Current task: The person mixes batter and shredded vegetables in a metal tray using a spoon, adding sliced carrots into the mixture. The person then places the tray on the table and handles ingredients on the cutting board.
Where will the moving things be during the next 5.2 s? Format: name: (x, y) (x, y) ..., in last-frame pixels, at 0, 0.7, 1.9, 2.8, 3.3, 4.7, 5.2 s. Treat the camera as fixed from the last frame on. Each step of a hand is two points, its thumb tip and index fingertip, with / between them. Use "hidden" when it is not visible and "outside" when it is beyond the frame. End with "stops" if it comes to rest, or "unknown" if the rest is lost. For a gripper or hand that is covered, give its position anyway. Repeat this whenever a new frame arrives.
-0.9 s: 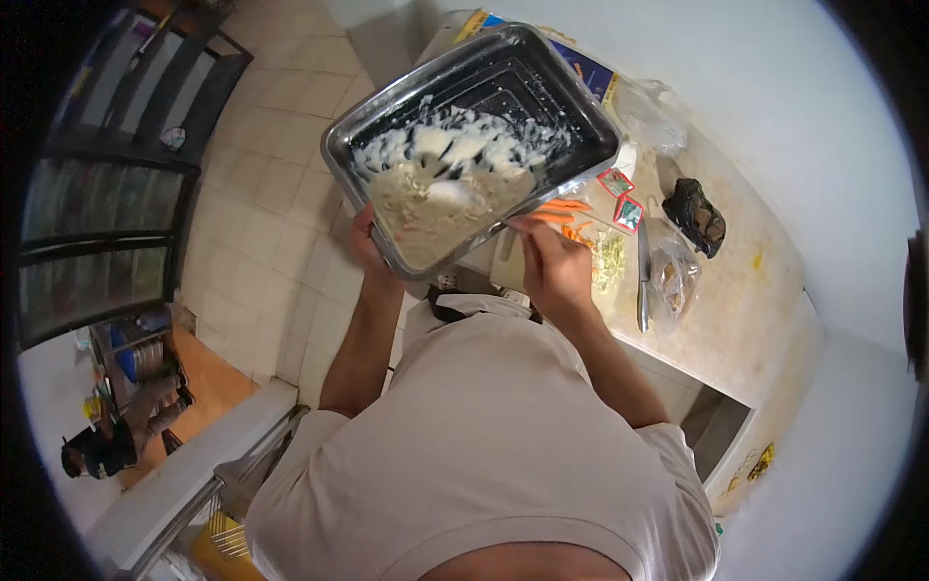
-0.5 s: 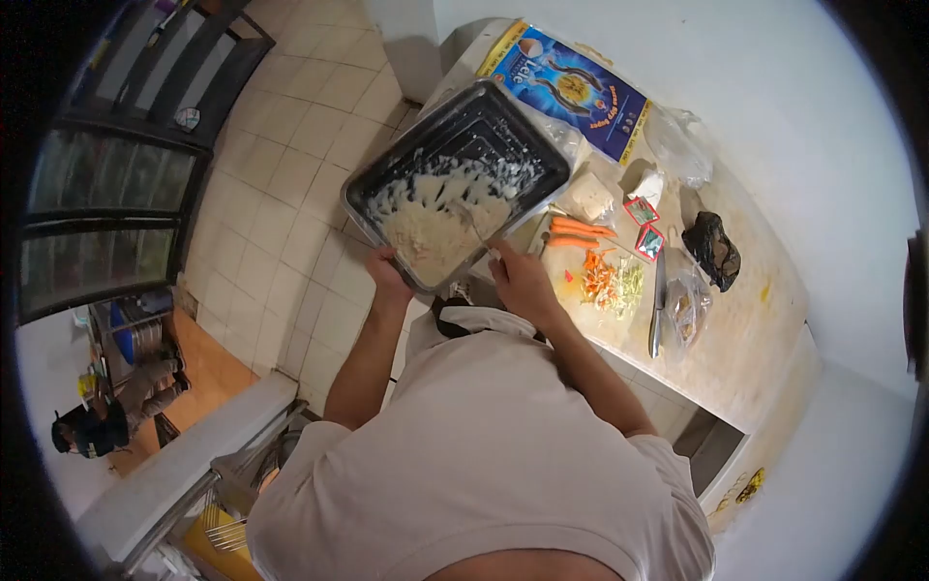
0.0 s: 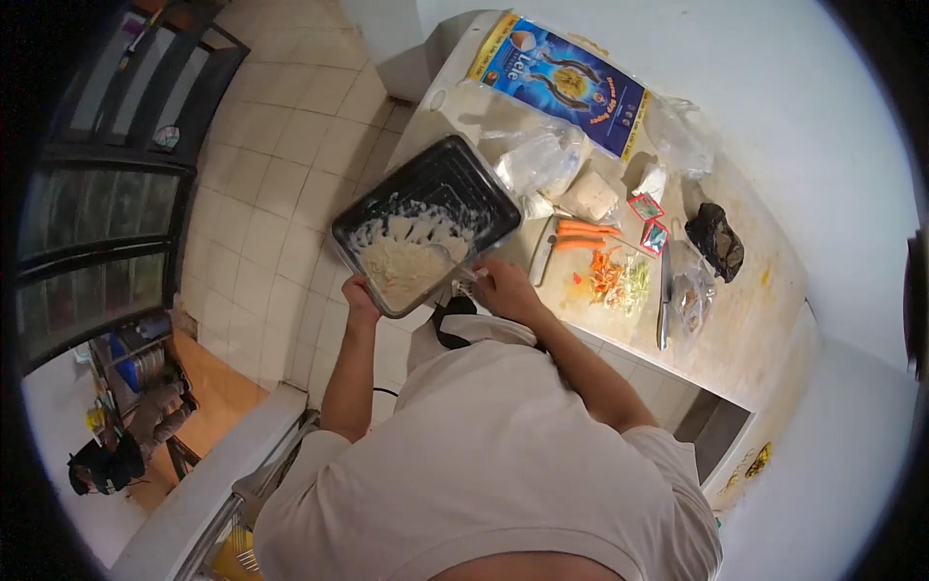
dark metal tray of batter: (427, 224) (419, 254) (423, 214) (413, 219) stops
metal spoon: (453, 263) (449, 286) (454, 253) stops
clear plastic bag of white flour: (537, 160) (537, 160) (591, 112) (543, 157) (542, 180) stops
steel kitchen knife: (665, 293) (665, 293) (665, 293) (665, 293) (665, 293) (665, 345) (671, 353)
pale cabbage wedge: (537, 208) (537, 208) (537, 208) (537, 208) (537, 208) hidden (547, 264)
left hand: (363, 273)/(374, 263) (333, 251)/(340, 255) (348, 203)/(347, 209) (384, 224)/(374, 190) (495, 299)/(508, 282) (515, 228)/(520, 220) (532, 268)/(535, 247)
right hand: (483, 280)/(477, 269) (471, 292)/(471, 284) (608, 107)/(602, 115) (576, 167)/(579, 165) (619, 340)/(640, 332) (634, 369)/(631, 371) (638, 376)/(634, 375)

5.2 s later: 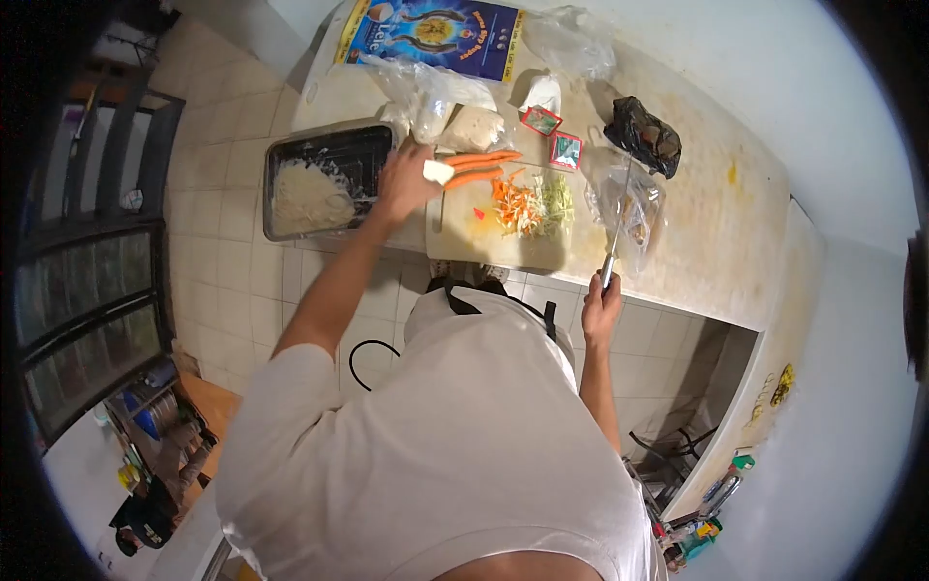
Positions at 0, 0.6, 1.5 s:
steel kitchen knife: (615, 231) (558, 213) (590, 221)
pale cabbage wedge: (437, 171) (456, 209) (443, 206)
left hand: (432, 183)/(429, 161) (464, 222)/(446, 187) (480, 225)/(474, 225)
right hand: (596, 274)/(595, 276) (542, 257)/(548, 265) (569, 269)/(572, 278)

